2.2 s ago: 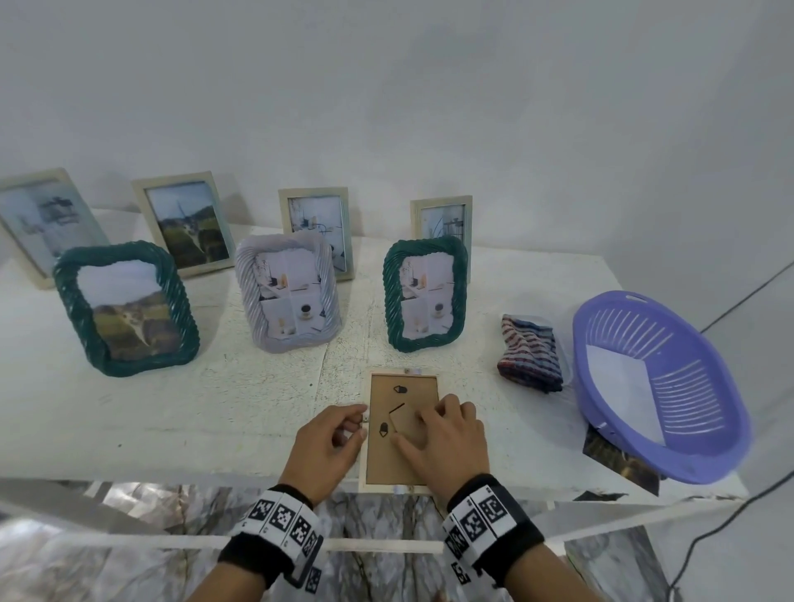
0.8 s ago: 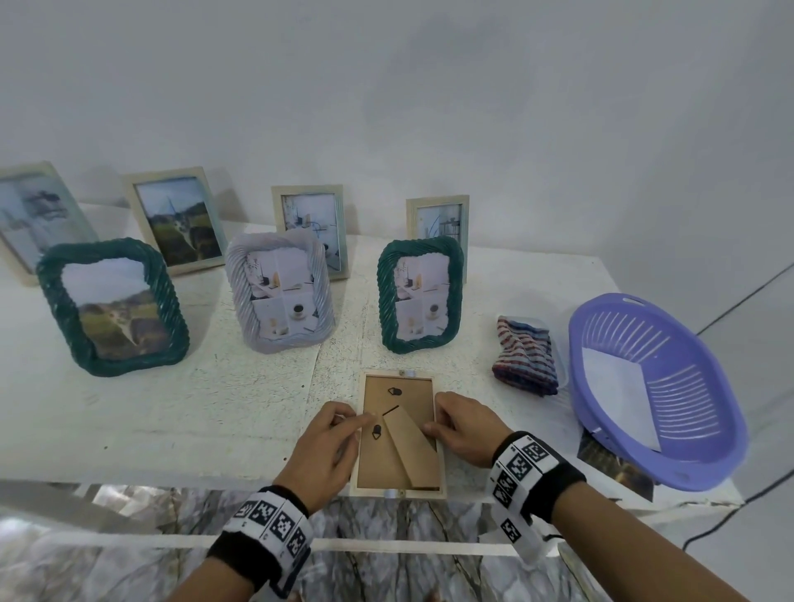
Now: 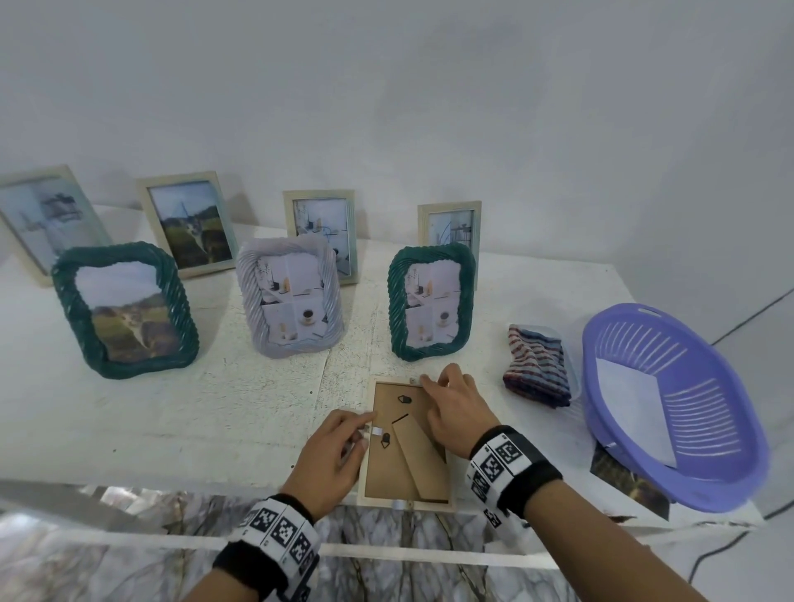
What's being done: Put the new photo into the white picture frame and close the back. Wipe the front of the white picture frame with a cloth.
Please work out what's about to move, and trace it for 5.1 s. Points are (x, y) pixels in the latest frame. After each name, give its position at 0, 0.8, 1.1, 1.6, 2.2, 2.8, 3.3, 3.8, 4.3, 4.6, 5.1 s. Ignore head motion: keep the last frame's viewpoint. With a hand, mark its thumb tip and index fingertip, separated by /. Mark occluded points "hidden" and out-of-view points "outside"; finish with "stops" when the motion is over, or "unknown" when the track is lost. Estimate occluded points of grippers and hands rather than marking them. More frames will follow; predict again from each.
white picture frame: (407, 444) (407, 444) (407, 444) (405, 443) (408, 437) (468, 439) (401, 397) (387, 391) (402, 386) stops
striped cloth: (537, 365) (537, 365) (537, 365) (537, 365) (537, 365) (537, 365) (520, 343) (514, 332) (415, 361) (411, 361) (416, 356)
left hand: (365, 438)/(377, 413) (364, 438)/(376, 412) (363, 437)/(375, 411) (364, 437)/(376, 410) (358, 387)/(380, 377) (419, 396)/(427, 385) (357, 365)/(361, 342) (342, 359)/(344, 326) (366, 354)/(363, 318) stops
right hand: (435, 404)/(422, 374) (384, 506)/(415, 404) (393, 482)/(414, 408) (393, 497)/(412, 417) (434, 421)/(425, 400) (505, 414)/(486, 407) (511, 340)/(522, 323) (512, 350)/(513, 327) (413, 384)/(410, 368) (415, 392)/(409, 371) (424, 393)/(415, 362)

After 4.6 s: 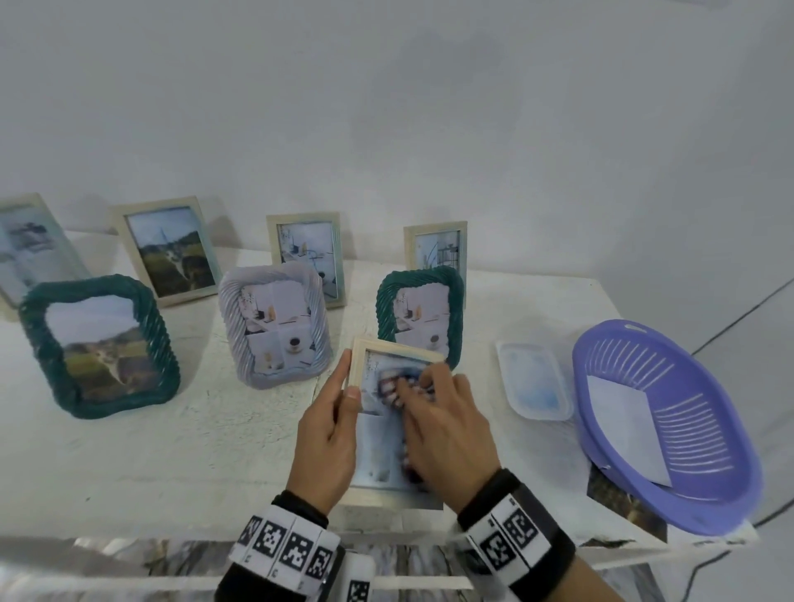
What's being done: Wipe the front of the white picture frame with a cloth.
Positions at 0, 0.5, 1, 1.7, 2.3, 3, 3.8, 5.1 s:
white picture frame: (392, 423) (393, 420) (389, 413) (389, 410) (388, 407) (401, 418) (389, 415) (394, 393)
striped cloth: (402, 391) (408, 386) (401, 424) (406, 417) (406, 404) (421, 408) (387, 459) (532, 367)
left hand: (353, 389)/(348, 351) (353, 386)/(349, 349) (351, 381)/(347, 343) (351, 376)/(347, 339) (348, 371)/(343, 338) (362, 385)/(358, 348) (344, 379)/(344, 345) (346, 360)/(349, 342)
right hand: (408, 424)/(401, 402) (417, 425)/(407, 392) (404, 456)/(404, 438) (408, 446)/(408, 429) (416, 432)/(405, 420) (429, 401)/(428, 399) (409, 476)/(377, 460) (465, 368)/(447, 374)

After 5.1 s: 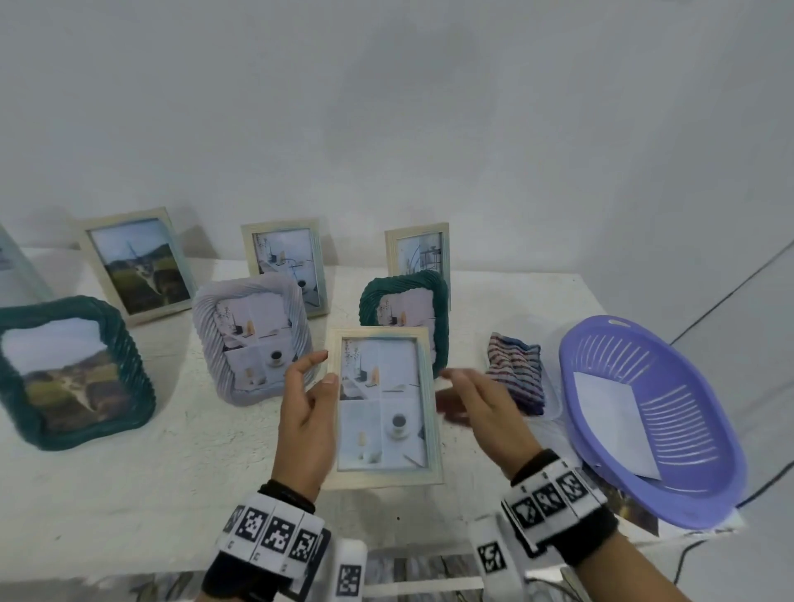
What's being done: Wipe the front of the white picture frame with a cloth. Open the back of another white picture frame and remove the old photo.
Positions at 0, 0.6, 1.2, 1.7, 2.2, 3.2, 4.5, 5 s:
white picture frame: (381, 406) (377, 400) (382, 397) (426, 384) (563, 240) (548, 269) (535, 286) (535, 286)
white picture frame: (419, 259) (419, 259) (419, 259) (419, 259) (419, 259) (419, 259) (439, 176) (374, 346)
left hand: (330, 374)/(332, 356) (391, 379)/(406, 373) (364, 376)/(341, 330) (370, 292)/(420, 325) (539, 173)/(539, 232) (525, 217)/(504, 244) (405, 134)/(397, 140) (322, 274)/(327, 277)
right hand: (453, 375)/(435, 382) (383, 428)/(387, 381) (439, 367)/(401, 388) (498, 333)/(456, 341) (603, 224)/(585, 226) (566, 251)/(569, 240) (481, 153)/(469, 147) (425, 321)/(428, 287)

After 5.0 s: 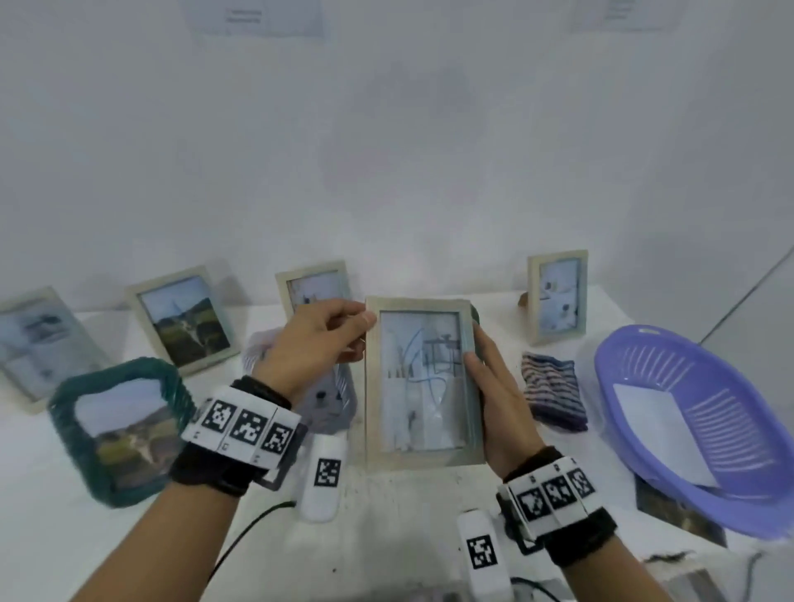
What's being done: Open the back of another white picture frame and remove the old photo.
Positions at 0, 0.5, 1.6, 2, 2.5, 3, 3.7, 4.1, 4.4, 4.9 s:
white picture frame: (423, 382) (413, 503) (432, 522) stops
brown frame backing board: hidden hidden (433, 530) (433, 530) (433, 530) (433, 530) (433, 530) (434, 530) (433, 527) (459, 509)
left hand: (367, 318)/(370, 320) (460, 521)/(388, 424) (382, 518)/(377, 502) (400, 523)/(390, 529) (392, 517)/(381, 505) (397, 526)/(386, 500) (397, 526)/(387, 500) (397, 528)/(388, 501) (386, 533)/(387, 502) (387, 537)/(390, 512)
right hand: (467, 354)/(465, 320) (462, 461)/(417, 460) (461, 520)/(449, 502) (461, 516)/(463, 507) (456, 504)/(457, 478) (432, 456)/(441, 445) outside/(453, 589) outside (433, 557)/(453, 513) (462, 518)/(483, 500)

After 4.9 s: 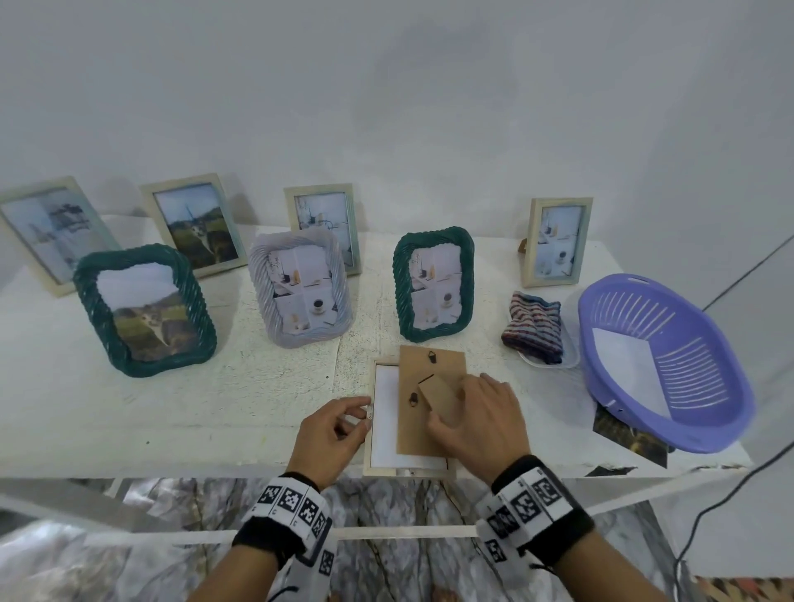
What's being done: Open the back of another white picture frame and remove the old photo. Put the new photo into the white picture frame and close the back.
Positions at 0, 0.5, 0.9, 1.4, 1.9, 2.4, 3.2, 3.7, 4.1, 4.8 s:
brown frame backing board: (432, 401) (484, 415) (491, 416) stops
photo print of furniture: (391, 420) (391, 420) (391, 420) (403, 416) (399, 405) (425, 398) (564, 449) (628, 475) (647, 432) (625, 438)
left hand: (367, 423)/(372, 402) (368, 423)/(371, 402) (368, 422)/(371, 403) (370, 422)/(372, 402) (367, 406)/(370, 396) (397, 394)/(392, 384) (534, 384)/(529, 342) (623, 381)/(616, 353) (620, 385)/(615, 355) (613, 394)/(606, 363)
right hand: (434, 408)/(455, 400) (488, 425)/(508, 415) (413, 441)/(428, 382) (380, 460)/(402, 375) (379, 437)/(404, 357) (444, 391)/(472, 343) (583, 475)/(581, 482) (650, 522)/(646, 521) (674, 465)/(690, 472) (672, 307)/(678, 299)

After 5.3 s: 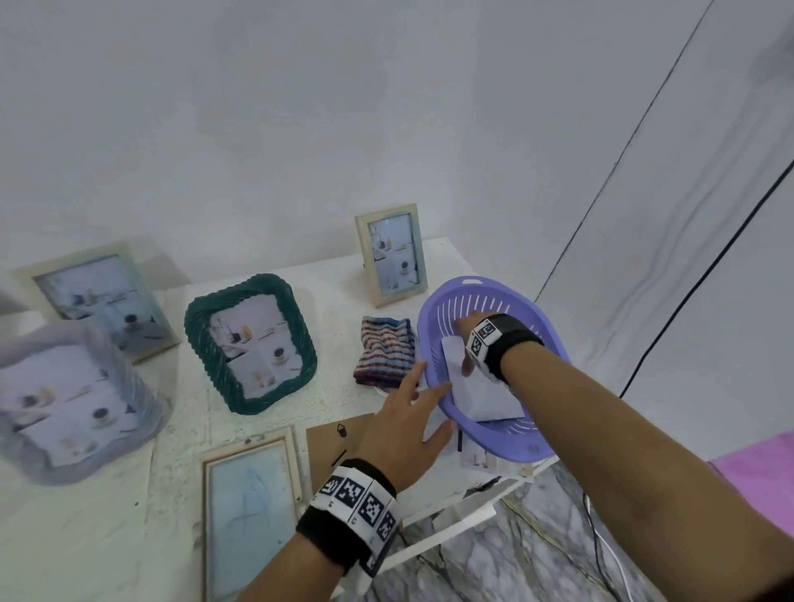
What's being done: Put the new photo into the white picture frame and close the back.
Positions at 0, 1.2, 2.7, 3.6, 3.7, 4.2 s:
brown frame backing board: (345, 462) (345, 462) (338, 477) (249, 519) stops
white-backed photo print: (481, 382) (273, 441) (249, 521) hidden hidden hidden
left hand: (452, 419)/(450, 381) (220, 465)/(226, 456) (184, 550)/(195, 512) stops
right hand: (469, 366)/(463, 327) (314, 436)/(313, 424) (329, 496)/(353, 470) (304, 507)/(285, 500) (307, 512)/(287, 506) (298, 512)/(285, 502)

